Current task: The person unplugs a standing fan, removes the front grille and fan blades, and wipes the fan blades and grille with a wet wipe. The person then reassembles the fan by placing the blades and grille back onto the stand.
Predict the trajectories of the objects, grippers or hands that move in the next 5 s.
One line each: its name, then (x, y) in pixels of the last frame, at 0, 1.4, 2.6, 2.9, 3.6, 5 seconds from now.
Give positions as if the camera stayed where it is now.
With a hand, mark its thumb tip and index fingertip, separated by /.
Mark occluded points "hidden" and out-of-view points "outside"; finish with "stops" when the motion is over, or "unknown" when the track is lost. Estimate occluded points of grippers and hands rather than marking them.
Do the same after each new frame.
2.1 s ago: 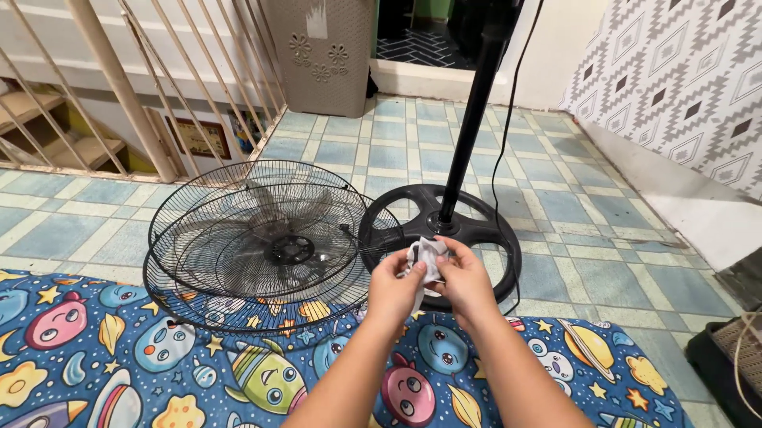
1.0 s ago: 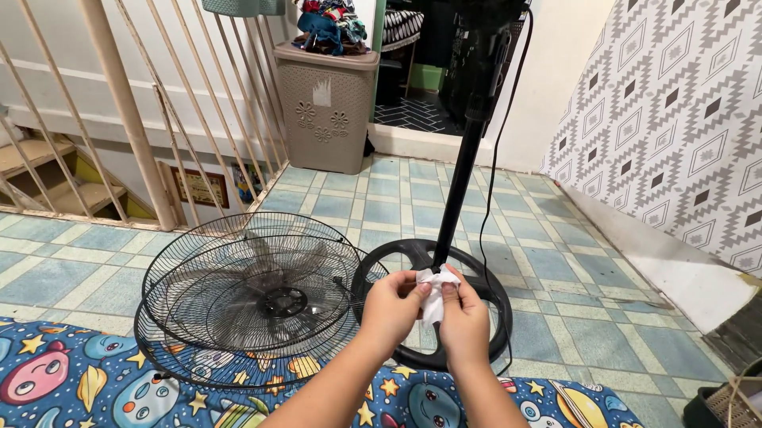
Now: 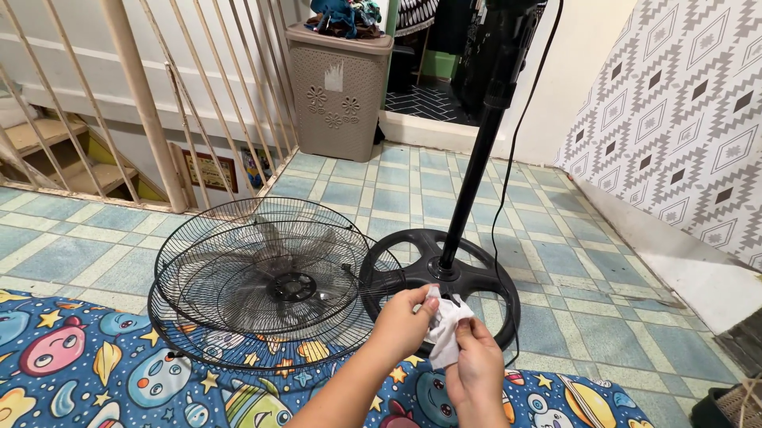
white wet wipe: (445, 327) (451, 337) (418, 329) (422, 347) (440, 350) hidden
black plastic lock nut: (431, 314) (414, 315) (400, 329) (406, 342) (409, 377) (409, 377)
left hand: (435, 300)/(437, 290) (421, 315)/(413, 305) (397, 326)/(396, 311) (394, 336)/(392, 324) (359, 329)/(345, 329) (242, 325)/(217, 315)
right hand: (464, 319)/(455, 308) (470, 329)/(460, 325) (411, 330)/(412, 326) (419, 347)/(417, 346) (423, 352)/(435, 358) (344, 335)/(320, 323)

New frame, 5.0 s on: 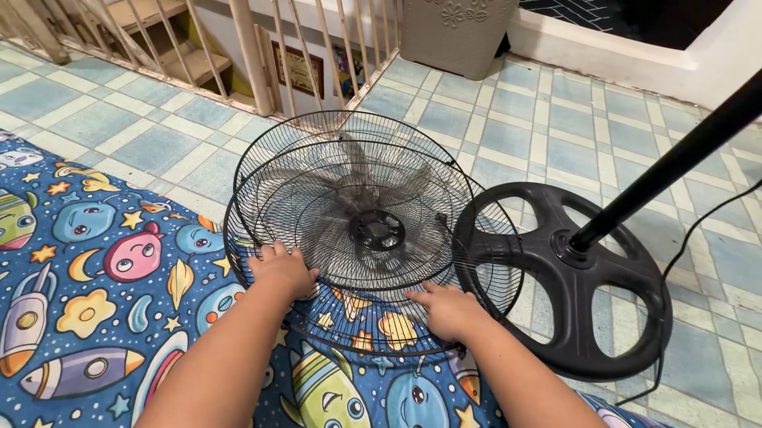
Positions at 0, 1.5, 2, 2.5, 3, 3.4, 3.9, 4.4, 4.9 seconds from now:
white wet wipe: hidden (647, 389) outside outside outside outside hidden hidden hidden
black wire fan grille with open hub: (377, 234) (469, 260) (516, 286) (555, 264) (589, 275) (645, 287) outside outside outside
left hand: (317, 271)/(293, 252) (300, 262)/(276, 242) (322, 288)/(307, 285) (334, 267)/(350, 267) (374, 241)/(387, 240) (410, 190)/(415, 197) (540, 113)/(489, 147) outside (710, 104)/(713, 32)
right hand: (436, 317)/(407, 291) (633, 388)/(619, 371) outside outside/(716, 417) outside/(740, 414) outside unknown

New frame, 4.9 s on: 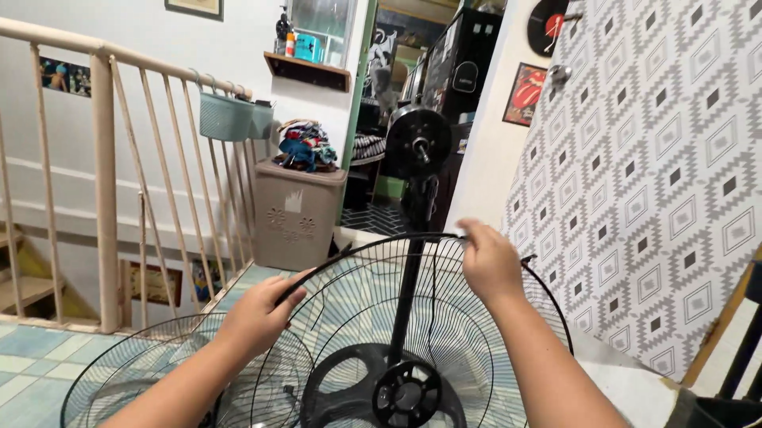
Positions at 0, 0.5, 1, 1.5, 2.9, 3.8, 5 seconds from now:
white wet wipe: (462, 233) (436, 238) (439, 240) (457, 259) (464, 269) (512, 312) (404, 261)
black wire fan grille with open hub: (407, 394) (402, 390) (416, 349) (410, 366) (398, 402) (386, 393) (381, 417)
left hand: (304, 293)/(310, 273) (348, 269)/(329, 242) (394, 248)/(385, 248) (397, 252)/(385, 254) (397, 254)/(383, 256) (359, 252)/(345, 250) (377, 259)/(361, 259)
right hand: (471, 240)/(463, 227) (461, 257)/(438, 236) (470, 269)/(443, 237) (439, 300)/(442, 256) (443, 324)/(459, 276) (458, 325)/(500, 311) (396, 260)/(408, 255)

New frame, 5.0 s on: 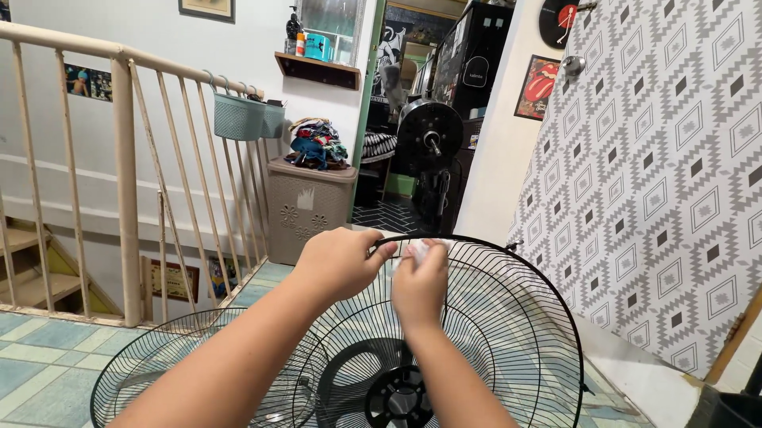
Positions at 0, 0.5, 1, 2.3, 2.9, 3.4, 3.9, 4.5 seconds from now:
white wet wipe: (419, 250) (480, 265) (427, 255) (429, 237) (426, 238) (444, 264) (466, 272) (490, 280)
left hand: (393, 246)/(377, 247) (385, 240)/(374, 243) (386, 242)/(375, 248) (399, 242)/(394, 251) (400, 244)/(391, 257) (415, 247)/(401, 260) (402, 245)/(391, 259) (388, 243)/(376, 254)
right hand: (410, 249)/(422, 244) (465, 263)/(475, 253) (413, 260)/(426, 241) (443, 250)/(441, 233) (438, 256)/(436, 233) (426, 296)/(440, 258) (405, 303)/(393, 280) (495, 306)/(489, 291)

